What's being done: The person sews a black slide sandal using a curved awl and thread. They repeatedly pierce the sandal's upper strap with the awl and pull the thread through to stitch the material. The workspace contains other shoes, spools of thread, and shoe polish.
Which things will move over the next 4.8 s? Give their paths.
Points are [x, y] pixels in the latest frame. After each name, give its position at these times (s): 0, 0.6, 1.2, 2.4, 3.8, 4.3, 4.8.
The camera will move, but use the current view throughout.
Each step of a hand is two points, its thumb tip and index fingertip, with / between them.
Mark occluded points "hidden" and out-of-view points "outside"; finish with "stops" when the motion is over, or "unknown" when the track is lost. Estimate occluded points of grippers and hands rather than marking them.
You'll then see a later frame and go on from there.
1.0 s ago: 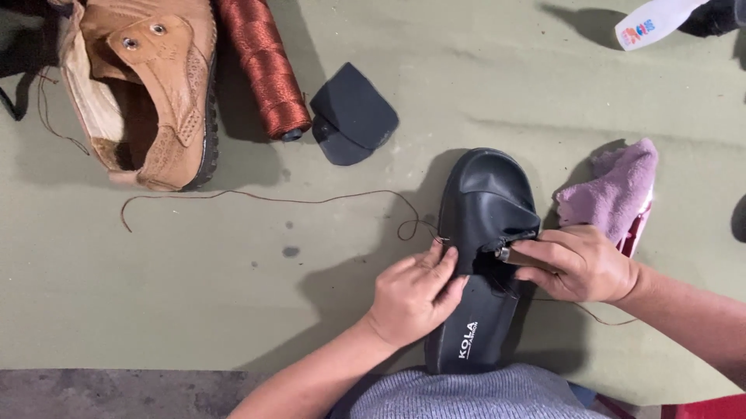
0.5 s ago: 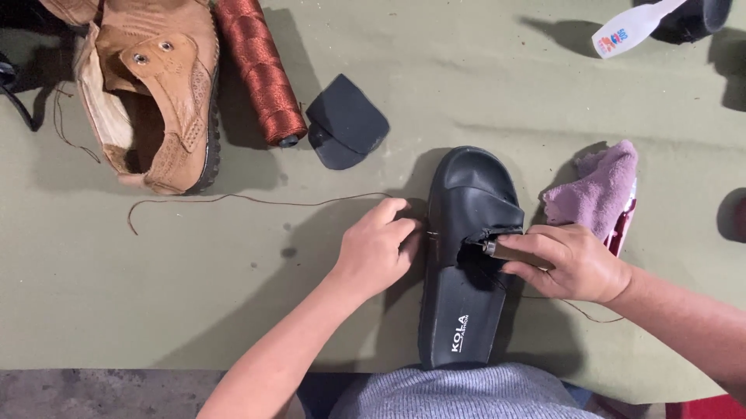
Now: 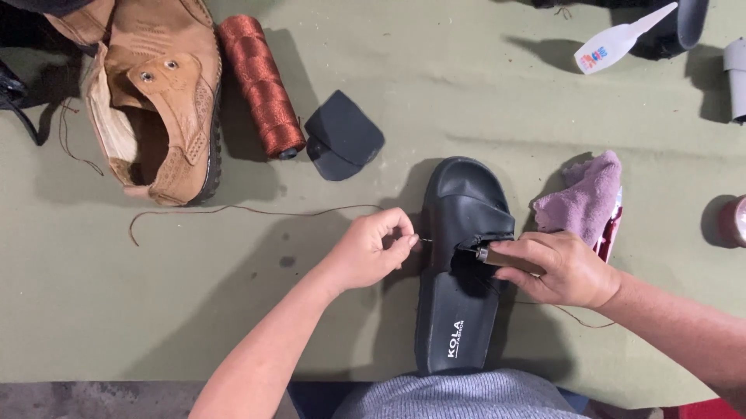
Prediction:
black slide sandal: [463, 267] [463, 266] [463, 265] [469, 264] [496, 291] [485, 287] [482, 285]
wooden-handled awl: [492, 256] [491, 253] [492, 253] [496, 285] [570, 334] [581, 356] [569, 350]
length of brown thread: [402, 233] [417, 233] [416, 234] [401, 222] [464, 299] [492, 293] [490, 291]
left hand: [408, 241]/[408, 245] [414, 227]/[417, 231] [413, 230]/[416, 234] [389, 230]/[396, 227] [502, 210]/[503, 195] [488, 269]/[485, 264] [479, 263]/[477, 268]
right hand: [501, 272]/[495, 247] [501, 271]/[496, 246] [502, 272]/[496, 246] [507, 279]/[485, 255] [552, 342]/[554, 323] [557, 339]/[538, 350] [542, 334]/[525, 331]

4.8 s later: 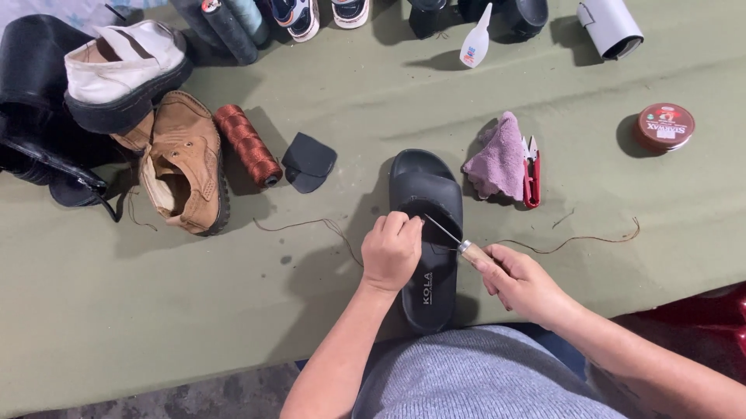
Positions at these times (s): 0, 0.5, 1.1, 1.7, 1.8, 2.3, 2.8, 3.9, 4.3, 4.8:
wooden-handled awl: [469, 250] [465, 254] [547, 204] [499, 231] stops
length of brown thread: [429, 241] [423, 240] [421, 234] [433, 224] [434, 225] [425, 230] [446, 223] [448, 220] [399, 232] [377, 206]
left hand: [414, 222]/[414, 226] [412, 225]/[413, 225] [417, 230]/[416, 235] [425, 230]/[430, 228] [425, 231]/[429, 235] [412, 230]/[417, 224] [415, 230]/[421, 230] [344, 226]/[349, 222] [388, 216]/[382, 200] [354, 196]/[360, 198]
right hand: [479, 263]/[471, 268] [473, 259]/[475, 273] [545, 224]/[547, 213] [455, 242]/[449, 231] [455, 237]/[450, 232] [435, 237]/[442, 245] [481, 227]/[473, 235] [608, 208]/[606, 193] [421, 248]/[413, 214] [424, 249]/[420, 213]

